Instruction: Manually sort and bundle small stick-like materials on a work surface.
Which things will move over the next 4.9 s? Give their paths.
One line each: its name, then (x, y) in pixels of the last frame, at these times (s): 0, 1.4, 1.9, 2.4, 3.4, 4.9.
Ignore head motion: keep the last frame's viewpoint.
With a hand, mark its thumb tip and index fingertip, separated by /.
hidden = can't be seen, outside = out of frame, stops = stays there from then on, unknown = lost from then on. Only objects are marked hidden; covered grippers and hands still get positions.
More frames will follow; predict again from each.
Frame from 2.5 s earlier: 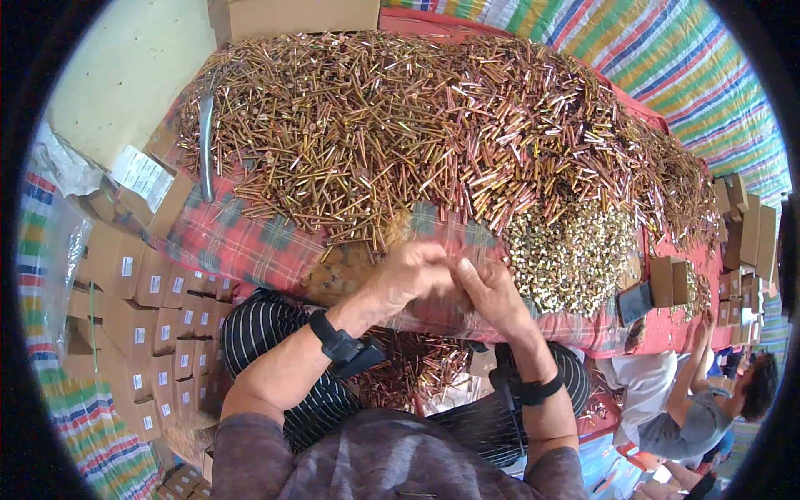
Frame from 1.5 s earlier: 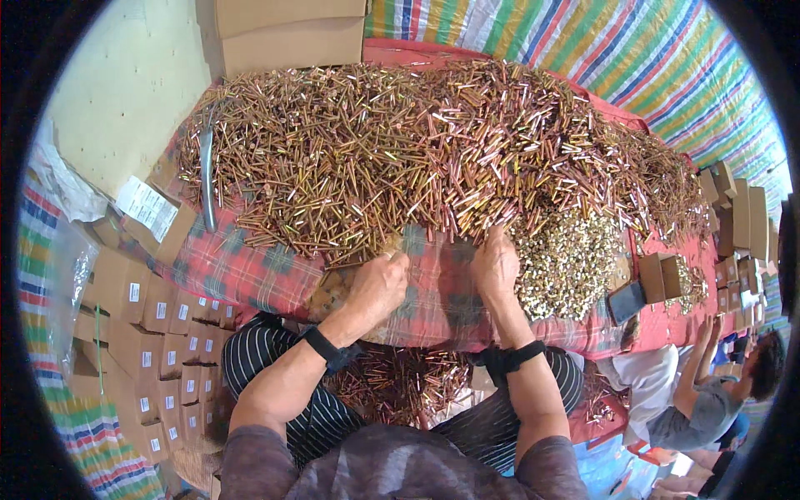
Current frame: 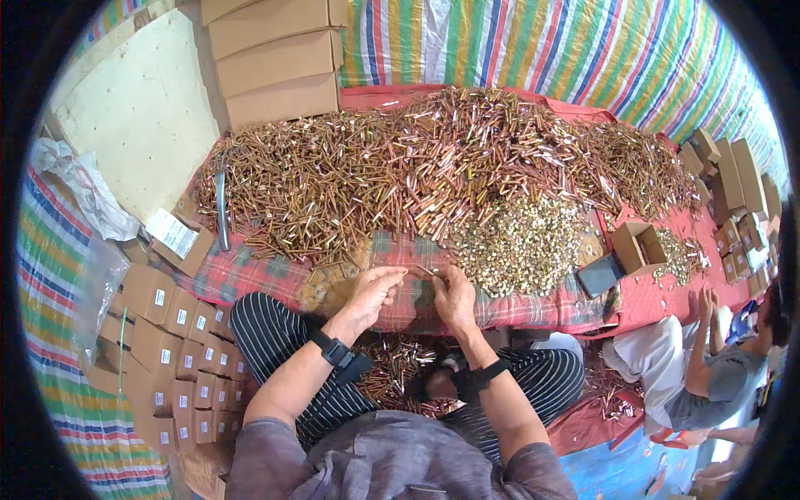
brass-coloured screw: (408, 270) (371, 275) (391, 269) (380, 279) hidden hidden
left hand: (402, 274)/(407, 273) (366, 279)/(374, 277) (379, 267)/(383, 268) (374, 276)/(374, 277) (368, 292)/(369, 290) (364, 274)/(373, 271)
right hand: (437, 278)/(443, 277) (403, 275)/(407, 276) (421, 276)/(419, 271) (386, 280)/(387, 277) (383, 280)/(395, 288) (394, 263)/(399, 260)

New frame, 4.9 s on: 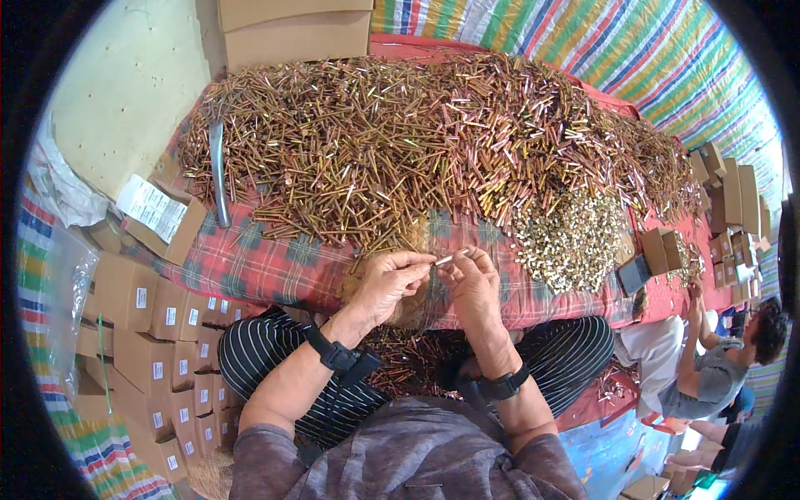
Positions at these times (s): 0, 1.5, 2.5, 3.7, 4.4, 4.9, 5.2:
brass-coloured screw: (432, 264) (423, 267) (427, 279) hidden hidden hidden hidden
brass-coloured screw: hidden hidden hidden hidden (406, 250) (426, 254) (424, 252)
copper-coloured metal sleeve: hidden hidden hidden hidden (479, 236) (447, 258) (447, 253)
left hand: (426, 266)/(434, 261) (418, 266)/(417, 268) (424, 275)/(420, 280) (383, 250)/(381, 243) (410, 249)/(405, 245) (413, 252)/(409, 245) (414, 253)/(413, 247)
right hand: (460, 253)/(463, 248) (470, 257)/(466, 255) (436, 276)/(438, 284) (477, 206)/(493, 181) (478, 243)/(478, 231) (468, 254)/(472, 247) (470, 253)/(474, 247)

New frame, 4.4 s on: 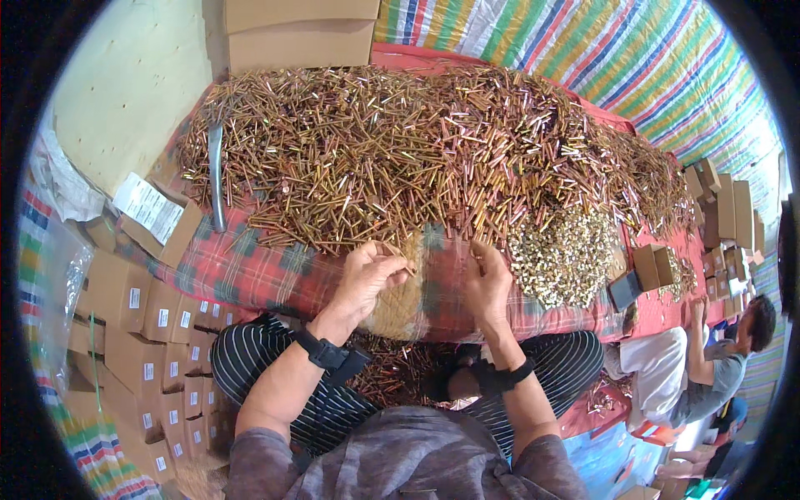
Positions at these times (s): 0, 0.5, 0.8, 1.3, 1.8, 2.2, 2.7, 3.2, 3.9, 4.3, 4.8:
brass-coloured screw: (400, 262) (420, 267) (418, 265) (430, 281) (429, 278) (430, 278) (426, 283) (430, 288) (429, 292) (404, 336) hidden
copper-coloured metal sleeve: (472, 250) (441, 271) (441, 266) hidden hidden hidden hidden hidden hidden hidden hidden
left hand: (404, 262)/(399, 257) (408, 264)/(403, 258) (408, 266)/(407, 260) (425, 285)/(431, 283) (422, 280)/(424, 280) (421, 278)/(423, 279) (417, 280)/(419, 280) (422, 284)/(424, 283) (424, 294)/(427, 289) (412, 294)/(412, 290) (377, 253)/(374, 252)
right hand: (471, 258)/(472, 246) (462, 268)/(466, 262) (464, 267)/(468, 261) (448, 283)/(447, 280) (522, 286)/(524, 283) (474, 281)/(471, 278) (439, 285)/(437, 278) (438, 292)/(439, 284) (435, 289)/(447, 297) (445, 291)/(453, 297) (482, 273)/(486, 268)

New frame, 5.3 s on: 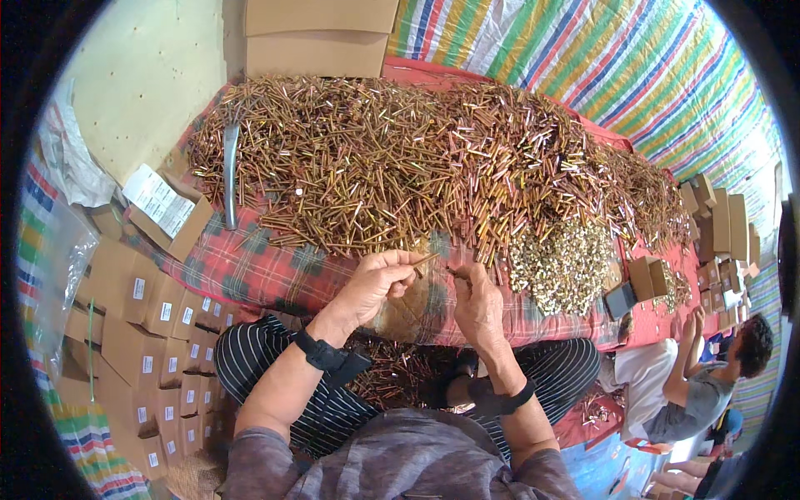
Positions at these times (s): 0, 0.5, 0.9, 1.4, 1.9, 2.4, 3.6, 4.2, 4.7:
brass-coloured screw: (422, 260) (429, 271) (433, 279) (440, 285) (443, 284) (443, 285) (430, 285) stops
copper-coloured metal sleeve: (452, 271) (455, 274) (458, 276) (466, 274) (469, 280) (468, 284) hidden hidden hidden
left hand: (412, 268)/(422, 261) (419, 274)/(422, 272) (423, 280)/(427, 281) (432, 284)/(432, 286) (432, 285)/(433, 286) (432, 288)/(432, 288) (424, 287)/(428, 287) stops
right hand: (458, 281)/(463, 275) (461, 281)/(464, 268) (467, 275)/(479, 255) (468, 277)/(483, 262) (466, 283)/(478, 273) (470, 286)/(481, 276) (508, 284)/(513, 285) (447, 285)/(442, 280) (446, 291)/(443, 286)

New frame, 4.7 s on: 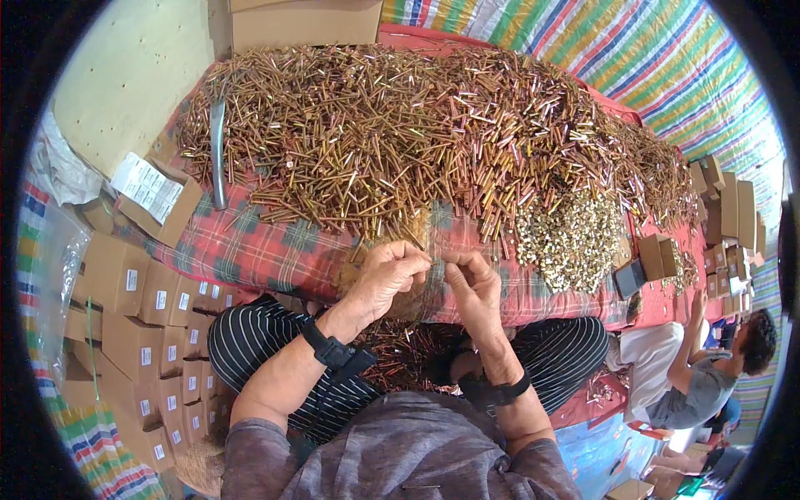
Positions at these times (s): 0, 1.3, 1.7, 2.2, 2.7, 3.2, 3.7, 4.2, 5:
brass-coloured screw: (435, 261) (434, 271) (427, 310) hidden hidden hidden hidden hidden hidden
brass-coloured screw: hidden hidden hidden (409, 235) (429, 237) (418, 235) (414, 249) (436, 255) (436, 258)
copper-coloured metal sleeve: hidden hidden hidden (503, 246) (448, 256) (438, 262) (466, 253) (454, 255) hidden
left hand: (425, 261)/(427, 263) (431, 272)/(431, 275) (431, 282)/(425, 282) (395, 231)/(393, 219) (423, 246)/(426, 243) (422, 244)/(419, 238) (429, 254)/(421, 249) (432, 254)/(434, 252) (427, 257)/(429, 257)
right hand: (449, 266)/(446, 260) (438, 274)/(447, 280) (463, 258)/(464, 279) (506, 253)/(510, 245) (457, 273)/(460, 264) (447, 280)/(450, 268) (461, 255)/(476, 241) (452, 260)/(455, 247) (469, 262)/(469, 259)

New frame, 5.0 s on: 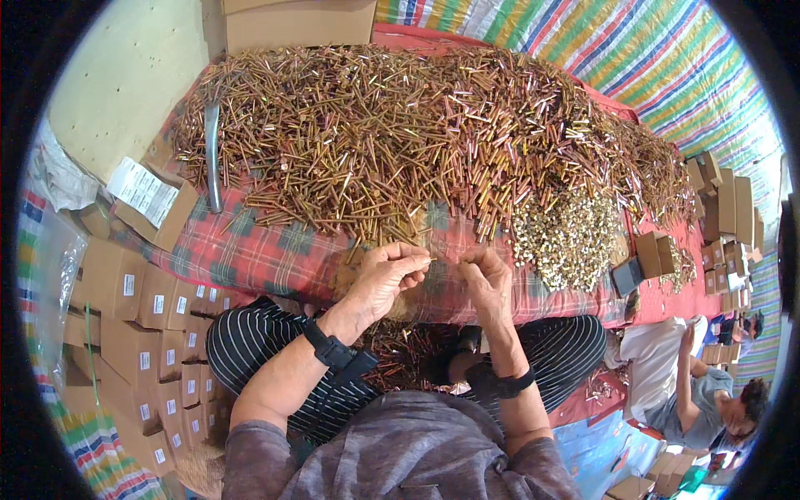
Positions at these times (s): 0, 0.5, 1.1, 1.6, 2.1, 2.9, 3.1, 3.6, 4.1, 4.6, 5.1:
brass-coloured screw: hidden hidden hidden hidden hidden (415, 242) (424, 254) (437, 255) (435, 256) (429, 260) (426, 261)
copper-coloured metal sleeve: hidden hidden hidden hidden hidden (486, 235) (481, 234) (461, 247) (453, 252) hidden hidden
left hand: (423, 258)/(425, 258) (422, 261)/(423, 260) (424, 267)/(425, 264) (422, 268)/(423, 265) (429, 295)/(431, 287) (416, 250)/(426, 254) (423, 255)/(431, 259) (427, 260)/(434, 258) (429, 260)/(434, 258) (423, 261)/(428, 261) (420, 261)/(424, 262)
right hand: (465, 262)/(466, 260) (437, 265)/(437, 258) (433, 269)/(442, 277) (436, 266)/(437, 274) (435, 250)/(440, 258) (485, 236)/(497, 233) (482, 243)/(491, 226) (456, 250)/(470, 235) (447, 257)/(455, 246) (519, 268)/(522, 265) (517, 263)/(516, 259)

